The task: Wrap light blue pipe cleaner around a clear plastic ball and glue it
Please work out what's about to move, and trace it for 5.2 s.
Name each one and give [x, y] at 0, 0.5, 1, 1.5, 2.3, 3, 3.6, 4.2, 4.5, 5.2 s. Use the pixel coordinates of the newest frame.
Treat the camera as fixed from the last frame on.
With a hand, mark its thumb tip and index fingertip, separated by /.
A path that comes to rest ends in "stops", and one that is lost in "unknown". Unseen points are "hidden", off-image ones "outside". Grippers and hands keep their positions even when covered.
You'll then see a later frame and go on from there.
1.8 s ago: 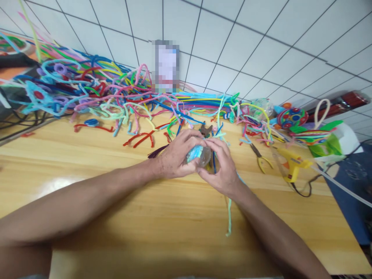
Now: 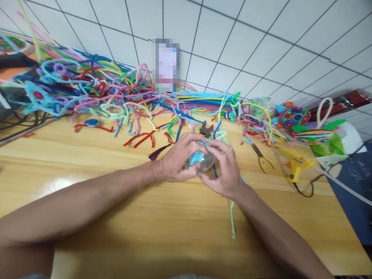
clear plastic ball wrapped with light blue and green pipe cleaner: [201, 160] [202, 159] [201, 159] [202, 158] [202, 159] [200, 158] [201, 152] stops
left hand: [201, 165]/[207, 154] [201, 164]/[208, 153] [201, 164]/[208, 154] [200, 164]/[208, 153] [203, 155]/[205, 156] [201, 157]/[205, 141] [201, 158]/[208, 140] [202, 161]/[208, 140] [202, 156]/[205, 138] [201, 157]/[204, 138]
right hand: [199, 168]/[205, 146] [198, 168]/[206, 145] [198, 168]/[206, 144] [198, 168]/[207, 143] [199, 169]/[204, 147] [197, 171]/[202, 148] [199, 167]/[206, 143] [200, 165]/[211, 138] [199, 165]/[209, 138] [199, 165]/[207, 140]

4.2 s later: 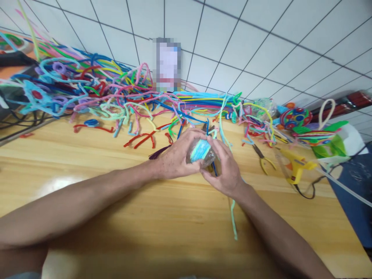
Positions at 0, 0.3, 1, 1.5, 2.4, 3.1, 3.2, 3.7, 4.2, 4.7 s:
left hand: [203, 163]/[209, 141] [203, 158]/[206, 140] [202, 158]/[205, 139] [202, 153]/[206, 139] [201, 163]/[212, 136] [200, 163]/[212, 135] [200, 164]/[211, 136] [199, 165]/[212, 136] stops
right hand: [200, 167]/[212, 139] [200, 166]/[211, 139] [200, 166]/[208, 142] [200, 165]/[205, 142] [200, 162]/[209, 136] [200, 162]/[207, 135] stops

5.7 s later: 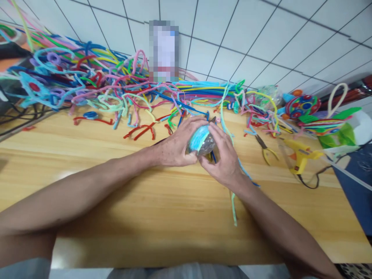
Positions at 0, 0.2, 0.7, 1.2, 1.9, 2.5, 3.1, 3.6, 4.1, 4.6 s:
left hand: [198, 155]/[212, 126] [197, 155]/[212, 126] [197, 155]/[212, 126] [197, 155]/[212, 127] [199, 154]/[211, 128] [204, 153]/[211, 123] [206, 149]/[208, 127] [206, 148]/[208, 130] [206, 147]/[209, 127] [207, 150]/[211, 129]
right hand: [199, 154]/[208, 125] [200, 154]/[210, 127] [201, 154]/[207, 129] [200, 154]/[205, 131] [199, 155]/[204, 132] [202, 154]/[209, 131] [199, 159]/[208, 134] [203, 159]/[209, 135] [206, 156]/[209, 135] [216, 149]/[220, 125]

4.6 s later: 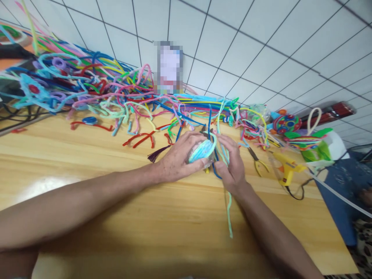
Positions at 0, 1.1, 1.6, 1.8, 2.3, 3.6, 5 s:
yellow hot glue gun: [288, 167] [288, 167] [288, 167] [288, 167] [288, 167] [288, 167] [239, 173]
left hand: [205, 161]/[210, 141] [205, 165]/[212, 143] [205, 167]/[212, 148] [204, 166]/[211, 146] [204, 164]/[211, 145] [202, 164]/[212, 141] [200, 157]/[205, 134]
right hand: [214, 160]/[219, 138] [226, 144]/[227, 138] [215, 155]/[214, 153] [215, 155]/[213, 149] [213, 154]/[215, 154] [212, 152]/[213, 150] [237, 174]/[232, 161]

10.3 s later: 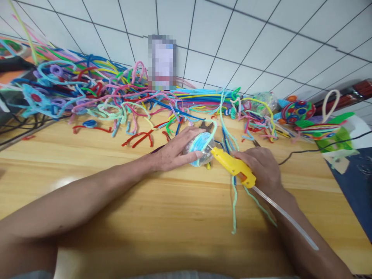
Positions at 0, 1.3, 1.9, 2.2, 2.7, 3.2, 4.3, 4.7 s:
yellow hot glue gun: [235, 167] [239, 166] [239, 166] [238, 166] [235, 167] [234, 168] [232, 169] [226, 171]
right hand: [234, 167]/[230, 152] [236, 165]/[232, 154] [236, 166]/[232, 155] [236, 166]/[232, 153] [234, 167]/[231, 153] [234, 168]/[231, 153] [232, 172]/[230, 155] [228, 173]/[227, 156]

